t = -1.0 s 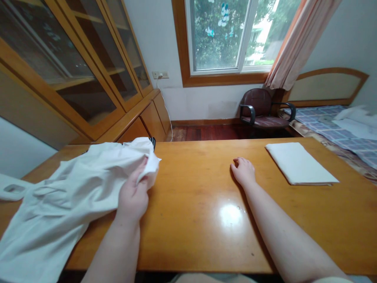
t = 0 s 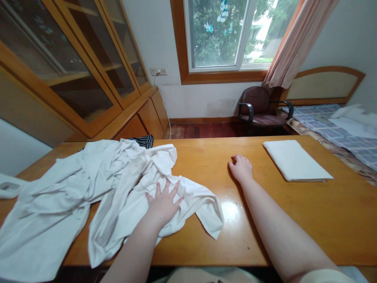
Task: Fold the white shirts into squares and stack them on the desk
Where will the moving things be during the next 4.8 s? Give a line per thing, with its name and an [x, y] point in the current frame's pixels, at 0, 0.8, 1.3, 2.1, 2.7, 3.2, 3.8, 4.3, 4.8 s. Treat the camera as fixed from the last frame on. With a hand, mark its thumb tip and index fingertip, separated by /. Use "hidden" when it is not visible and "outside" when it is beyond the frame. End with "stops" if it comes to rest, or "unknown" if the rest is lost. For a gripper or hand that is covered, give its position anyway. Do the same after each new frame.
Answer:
white button-up shirt: [148, 197] [195, 178] [199, 183] [208, 193] [208, 190] [213, 200] stops
left hand: [180, 197]/[179, 183] [215, 188]/[211, 174] [188, 170]/[184, 160] [192, 167]/[194, 167] [180, 162]/[182, 164] [201, 183]/[202, 188] [198, 176]/[197, 175] [180, 165]/[179, 161] [183, 165]/[184, 164]
right hand: [231, 161]/[232, 158] [230, 162]/[231, 159] [215, 171]/[213, 165] [223, 164]/[225, 167] [234, 161]/[235, 164] [223, 166]/[222, 155] [247, 155]/[247, 157] stops

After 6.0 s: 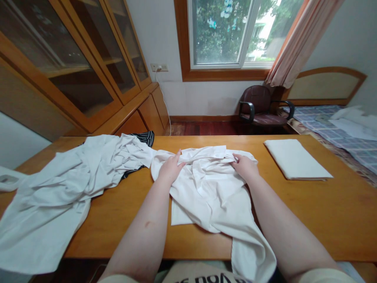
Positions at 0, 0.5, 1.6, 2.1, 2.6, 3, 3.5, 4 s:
left hand: [185, 163]/[181, 153] [160, 149]/[164, 152] [170, 159]/[165, 150] [162, 156]/[145, 153] [163, 155]/[155, 150] [156, 158]/[157, 158] [161, 156]/[166, 148] [181, 170]/[182, 171]
right hand: [232, 161]/[233, 154] [253, 151]/[246, 151] [238, 159]/[244, 152] [258, 151]/[259, 151] unknown

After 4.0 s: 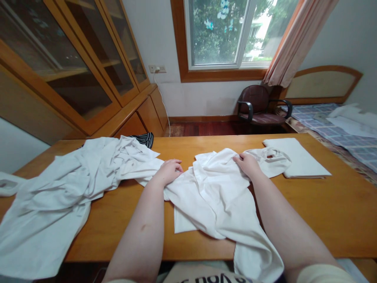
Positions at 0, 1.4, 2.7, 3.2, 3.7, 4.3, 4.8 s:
white button-up shirt: [216, 194] [215, 189] [214, 191] [214, 191] [214, 190] [212, 185] [214, 185]
left hand: [181, 171]/[182, 172] [174, 158]/[173, 152] [184, 165]/[181, 157] [179, 158]/[182, 150] [187, 165]/[186, 161] [194, 170]/[185, 160] [195, 183]/[186, 161]
right hand: [234, 157]/[237, 162] [241, 157]/[240, 151] [229, 162]/[227, 155] [231, 159]/[227, 155] [226, 162]/[223, 158] [229, 161]/[229, 159] [237, 158]/[237, 152]

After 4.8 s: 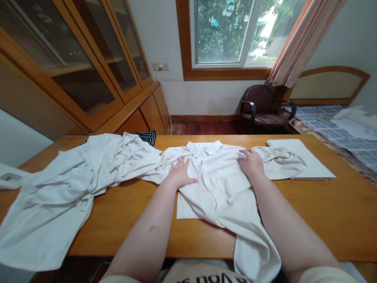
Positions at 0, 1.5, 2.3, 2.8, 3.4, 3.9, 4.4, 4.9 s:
white button-up shirt: [216, 184] [215, 172] [212, 162] [213, 160] stops
left hand: [197, 181]/[189, 160] [195, 165]/[192, 165] [190, 163]/[193, 160] [192, 161]/[192, 156] [194, 164]/[192, 156] [187, 163]/[183, 158] [184, 160]/[183, 155] [167, 158]/[169, 156]
right hand: [240, 157]/[240, 152] [228, 165]/[232, 153] [228, 165]/[230, 154] [229, 163]/[228, 160] [231, 159]/[230, 158] [230, 160]/[230, 155] [239, 159]/[242, 160] [248, 153]/[249, 155]

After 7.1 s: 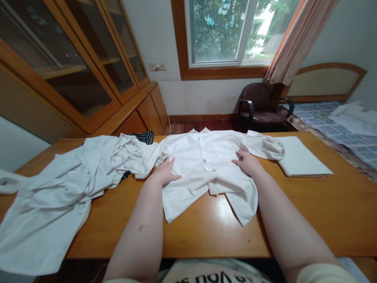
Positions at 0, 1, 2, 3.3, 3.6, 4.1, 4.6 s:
left hand: [181, 177]/[173, 158] [176, 162]/[172, 153] [175, 162]/[173, 152] [181, 172]/[180, 170] [181, 178]/[178, 167] [175, 178]/[173, 166] [163, 195]/[154, 186]

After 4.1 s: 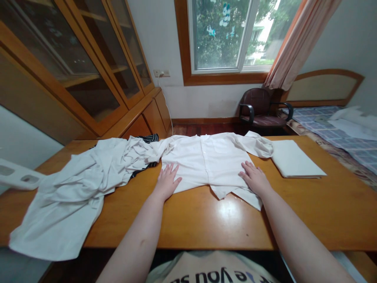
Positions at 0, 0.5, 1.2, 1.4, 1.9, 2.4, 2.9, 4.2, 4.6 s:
white button-up shirt: [209, 164] [209, 165] [209, 166] [209, 166] [209, 169] [209, 170] [209, 176] [208, 183] [207, 183]
left hand: [179, 177]/[177, 167] [169, 193]/[160, 184] [170, 190]/[169, 189] [166, 189]/[165, 187] [160, 185]/[159, 183] [160, 185]/[161, 179] [163, 189]/[165, 183] [181, 235]/[187, 198] [194, 190]/[193, 177]
right hand: [241, 172]/[242, 164] [256, 170]/[260, 179] [259, 178]/[261, 180] [259, 176]/[261, 179] [261, 170]/[262, 170] [255, 170]/[254, 165] [256, 173]/[255, 172] [233, 191]/[234, 172] [231, 193]/[234, 172]

